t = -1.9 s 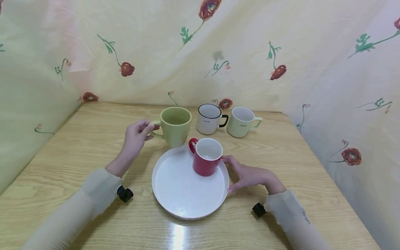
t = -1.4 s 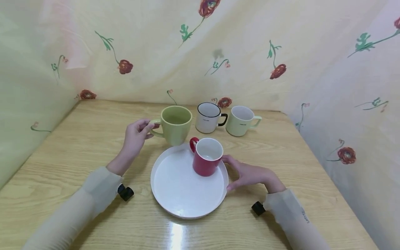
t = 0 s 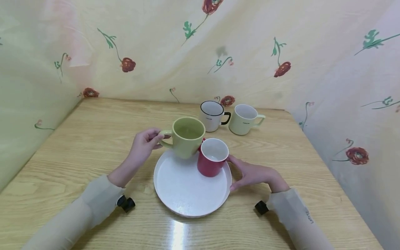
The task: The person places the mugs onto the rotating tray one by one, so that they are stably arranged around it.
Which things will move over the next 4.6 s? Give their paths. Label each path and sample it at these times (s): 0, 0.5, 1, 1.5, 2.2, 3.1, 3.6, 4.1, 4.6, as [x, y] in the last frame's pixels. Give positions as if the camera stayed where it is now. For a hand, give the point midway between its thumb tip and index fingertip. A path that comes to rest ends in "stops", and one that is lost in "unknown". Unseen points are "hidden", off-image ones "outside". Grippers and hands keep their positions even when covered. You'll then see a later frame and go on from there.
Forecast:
large olive green mug: [188, 137] [188, 139] [191, 143] [193, 144] [192, 145] [188, 146] [188, 146] [184, 146] [182, 147]
red mug with white interior: [213, 157] [214, 157] [216, 161] [217, 163] [217, 164] [216, 161] [216, 161] [214, 158] [212, 156]
left hand: [172, 135] [172, 139] [175, 142] [176, 143] [176, 149] [172, 155] [171, 154] [168, 156] [165, 160]
right hand: [232, 170] [232, 170] [233, 169] [232, 170] [232, 171] [239, 157] [246, 137] [242, 130] [239, 128]

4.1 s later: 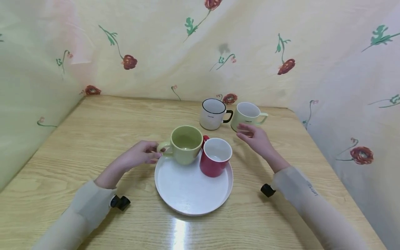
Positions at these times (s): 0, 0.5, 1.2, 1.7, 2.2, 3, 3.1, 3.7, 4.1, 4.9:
large olive green mug: [186, 144] [183, 146] [181, 147] [177, 148] [175, 151] [172, 154] [171, 155] [171, 157] [169, 163] [168, 164]
red mug with white interior: [216, 157] [214, 155] [212, 153] [208, 150] [205, 149] [201, 148] [200, 147] [198, 146] [193, 146] [191, 147]
left hand: [169, 154] [167, 158] [165, 161] [165, 162] [163, 164] [164, 163] [165, 164] [167, 162] [166, 165] [165, 166]
right hand: [245, 129] [241, 126] [240, 127] [240, 123] [238, 118] [236, 117] [236, 117] [233, 119] stops

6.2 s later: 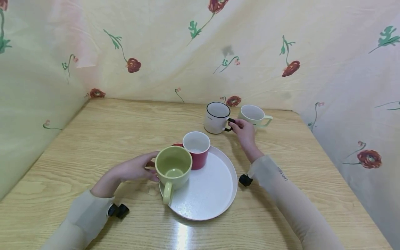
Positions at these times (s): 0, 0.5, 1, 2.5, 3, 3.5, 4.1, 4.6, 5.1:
large olive green mug: [174, 167] [174, 167] [174, 167] [174, 167] [174, 169] [176, 177] [180, 184] stops
white mug with black rim: [217, 117] [219, 118] [220, 120] [234, 136] [234, 141] [229, 145] [219, 146] [214, 149] [211, 152]
red mug with white interior: [197, 150] [197, 150] [197, 150] [197, 150] [195, 150] [187, 151] [181, 154] stops
right hand: [237, 122] [240, 121] [243, 123] [260, 141] [262, 146] [257, 149] [249, 150] [243, 153] [240, 156]

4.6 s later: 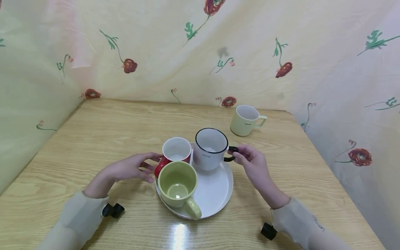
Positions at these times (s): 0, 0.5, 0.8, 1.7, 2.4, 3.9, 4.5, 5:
large olive green mug: [177, 184] [177, 184] [177, 184] [181, 186] [186, 189] [203, 192] [209, 192] [209, 192]
white mug with black rim: [210, 148] [207, 151] [205, 151] [204, 152] [200, 151] [187, 150] [184, 152] [184, 152]
red mug with white interior: [177, 154] [177, 154] [177, 154] [175, 157] [173, 161] [170, 176] [172, 181] [172, 181]
right hand: [239, 152] [236, 155] [233, 154] [231, 156] [228, 149] [246, 125] [271, 118] [271, 118]

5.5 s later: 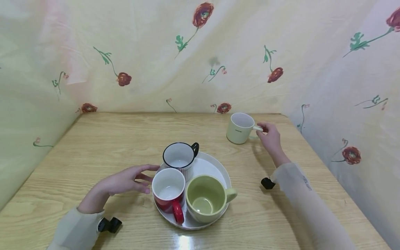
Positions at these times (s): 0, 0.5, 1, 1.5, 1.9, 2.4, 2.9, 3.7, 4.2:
large olive green mug: [206, 199] [206, 199] [206, 199] [209, 197] [209, 196] [213, 194] stops
pale cream-green mug: [241, 128] [240, 128] [240, 129] [240, 132] [232, 133] [222, 139] [212, 148] [205, 156] [204, 157]
red mug with white interior: [169, 190] [169, 190] [169, 190] [170, 191] [171, 192] [173, 195] stops
right hand: [265, 127] [261, 131] [261, 131] [262, 132] [257, 135] [250, 140] [241, 146] [232, 153] [231, 156]

